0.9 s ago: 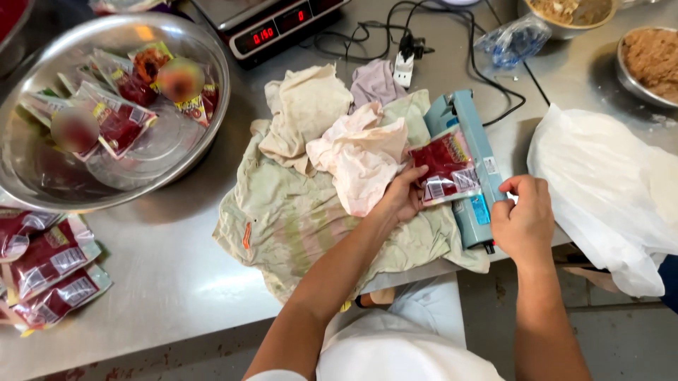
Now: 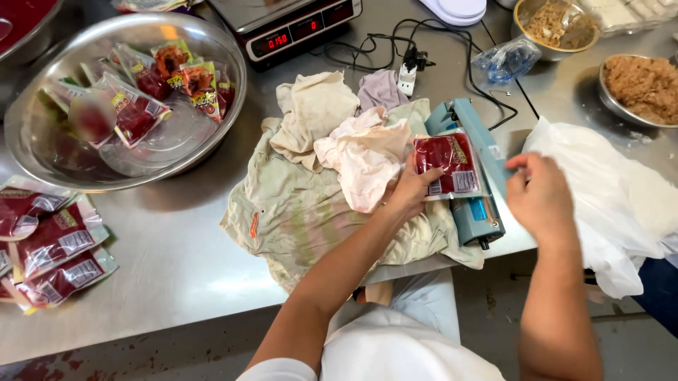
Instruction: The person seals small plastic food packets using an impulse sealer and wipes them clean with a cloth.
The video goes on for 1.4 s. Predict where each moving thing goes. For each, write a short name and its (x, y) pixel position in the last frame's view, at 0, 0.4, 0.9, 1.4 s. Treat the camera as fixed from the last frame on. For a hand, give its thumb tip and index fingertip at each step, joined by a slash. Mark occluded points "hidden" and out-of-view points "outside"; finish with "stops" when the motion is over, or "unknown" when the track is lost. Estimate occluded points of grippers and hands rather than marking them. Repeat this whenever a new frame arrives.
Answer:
red food packet: (447, 166) (339, 221) (318, 230) (309, 234)
pale pink cloth: (363, 157) (363, 157) (372, 143) (375, 184)
left hand: (451, 171)/(434, 150) (331, 229)/(313, 189) (336, 235)/(335, 203) (381, 196)/(383, 171)
right hand: (515, 178)/(506, 172) (434, 189)/(425, 174) (381, 148)/(375, 125) (380, 170)/(396, 140)

